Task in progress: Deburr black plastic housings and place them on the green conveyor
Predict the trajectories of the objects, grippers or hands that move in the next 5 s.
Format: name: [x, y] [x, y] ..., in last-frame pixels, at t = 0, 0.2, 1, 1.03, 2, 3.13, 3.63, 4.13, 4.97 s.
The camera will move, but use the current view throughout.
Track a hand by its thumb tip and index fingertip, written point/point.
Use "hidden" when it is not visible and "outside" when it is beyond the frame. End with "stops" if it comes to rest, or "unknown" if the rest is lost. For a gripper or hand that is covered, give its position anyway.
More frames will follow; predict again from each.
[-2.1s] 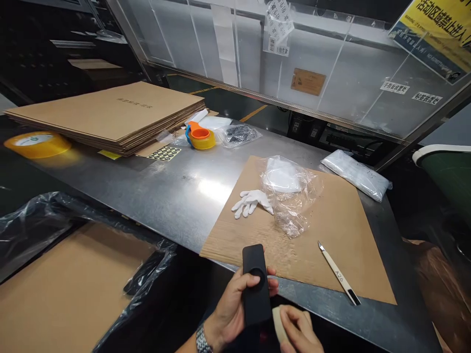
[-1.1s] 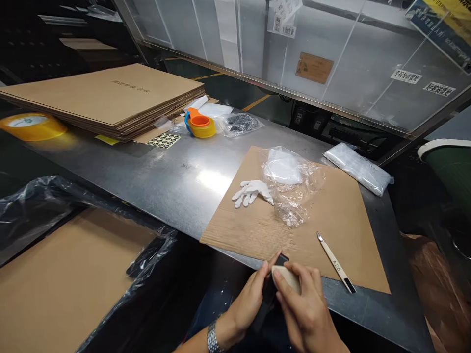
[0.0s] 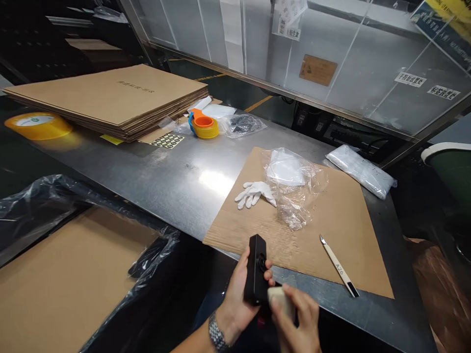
black plastic housing: [257, 271] [262, 275] [267, 312] [268, 312] [266, 305] [242, 264] [241, 264] [239, 265] [225, 264]
beige wedge-shaped buffing pad: [281, 301] [303, 262] [308, 244] stops
cream utility knife: [339, 267] [339, 267] [339, 267] [339, 267] [339, 267] hidden hidden [250, 335] hidden
left hand: [256, 248]/[268, 263] [270, 260]/[268, 257] [276, 325]/[286, 294] [276, 326]/[286, 294] [268, 268]/[285, 299] [232, 242]/[255, 254] [230, 242]/[255, 253] [225, 246]/[252, 256] [203, 255]/[235, 249]
right hand: [281, 311]/[274, 299] [301, 267]/[303, 249] [291, 288]/[283, 279] [291, 288]/[284, 281] [315, 261]/[311, 262] unknown

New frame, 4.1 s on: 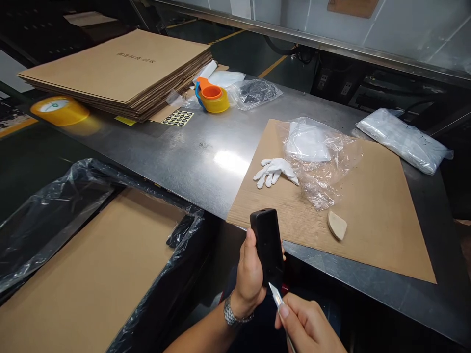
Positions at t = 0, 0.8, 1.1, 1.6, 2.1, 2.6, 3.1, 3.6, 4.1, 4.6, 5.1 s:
black plastic housing: [267, 247] [252, 246] [247, 250] [244, 253] [252, 248] [266, 250] [268, 252] [267, 253] [272, 253] [275, 254] [277, 251]
cream utility knife: [283, 314] hidden hidden hidden [289, 295] [303, 296] [302, 299] [301, 299] [305, 295] [303, 294] [303, 312]
left hand: [251, 228]/[280, 238] [229, 237]/[261, 231] [221, 249]/[252, 230] [216, 258]/[245, 232] [230, 241]/[257, 230] [252, 230]/[279, 239] [251, 231]/[282, 240] [250, 234]/[280, 241] [260, 228]/[284, 242] [265, 230]/[287, 247] [265, 231]/[288, 247]

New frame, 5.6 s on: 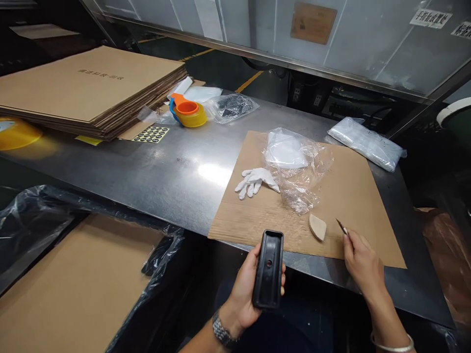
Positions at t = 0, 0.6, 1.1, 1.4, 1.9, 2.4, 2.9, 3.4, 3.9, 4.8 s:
black plastic housing: [269, 269] [281, 276] [281, 283] [283, 301] [284, 301] [286, 302] [278, 283] [284, 296] [269, 282] [269, 299]
cream utility knife: [347, 235] [309, 273] [292, 284] [310, 259] [322, 245] [321, 267] [301, 286] [319, 269] [317, 335] [299, 289]
left hand: [264, 245]/[283, 262] [276, 250]/[295, 269] [278, 257]/[291, 276] [281, 264]/[297, 288] [281, 264]/[297, 290] [281, 266]/[298, 285] [269, 256]/[287, 269] [279, 262]/[301, 285] [267, 249]/[287, 257] [266, 265]/[270, 247]
right hand: [345, 237]/[342, 232] [298, 277]/[295, 269] [277, 291]/[289, 296] [295, 259]/[294, 267] [307, 246]/[306, 258] [302, 254]/[303, 261] [281, 304]/[288, 266] [302, 262]/[296, 255] [302, 345]/[296, 297] [299, 298]/[295, 274]

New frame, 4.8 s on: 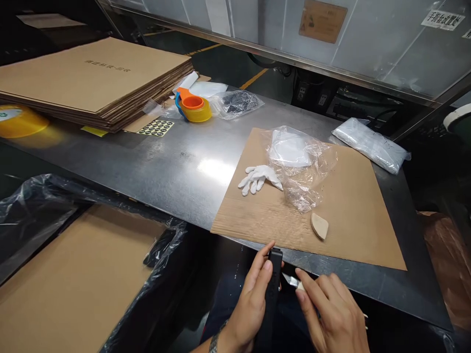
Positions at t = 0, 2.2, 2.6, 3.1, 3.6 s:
cream utility knife: [300, 285] [300, 280] [301, 280] [305, 270] [313, 254]
left hand: [269, 261]/[273, 243] [272, 265]/[274, 246] [272, 264]/[274, 246] [273, 262]/[275, 247] [280, 266]/[284, 250]
right hand: [301, 294]/[297, 270] [302, 285]/[298, 263] [301, 285]/[297, 264] [307, 276]/[302, 255] [294, 252]/[295, 247]

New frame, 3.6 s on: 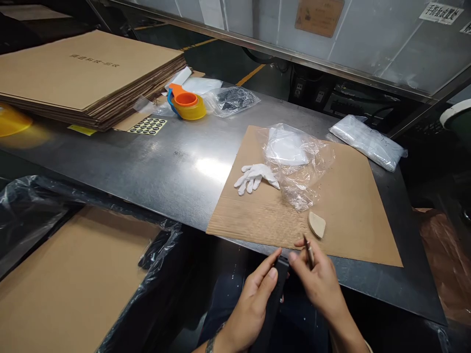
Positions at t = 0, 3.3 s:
black plastic housing: [272, 299] [278, 210]
cream utility knife: [310, 254] [346, 233]
right hand: [291, 253]/[292, 247] [293, 154]/[293, 152]

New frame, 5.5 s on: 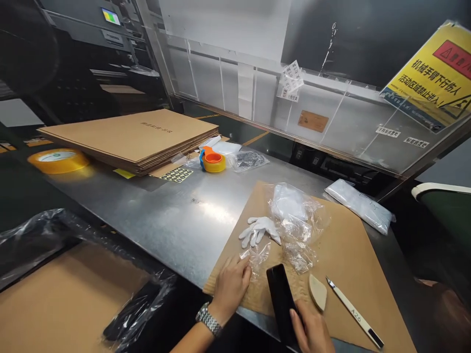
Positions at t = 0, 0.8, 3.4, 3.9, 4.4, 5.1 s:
black plastic housing: hidden [266, 299] hidden hidden hidden [135, 311]
black plastic housing: hidden hidden outside outside [295, 287] outside
beige wedge-shaped buffing pad: [318, 291] [318, 291] hidden hidden [314, 290] [295, 343]
small clear plastic bag: [255, 261] [268, 288] hidden hidden hidden [126, 316]
left hand: [247, 265]/[253, 259] [262, 302]/[269, 304] unknown

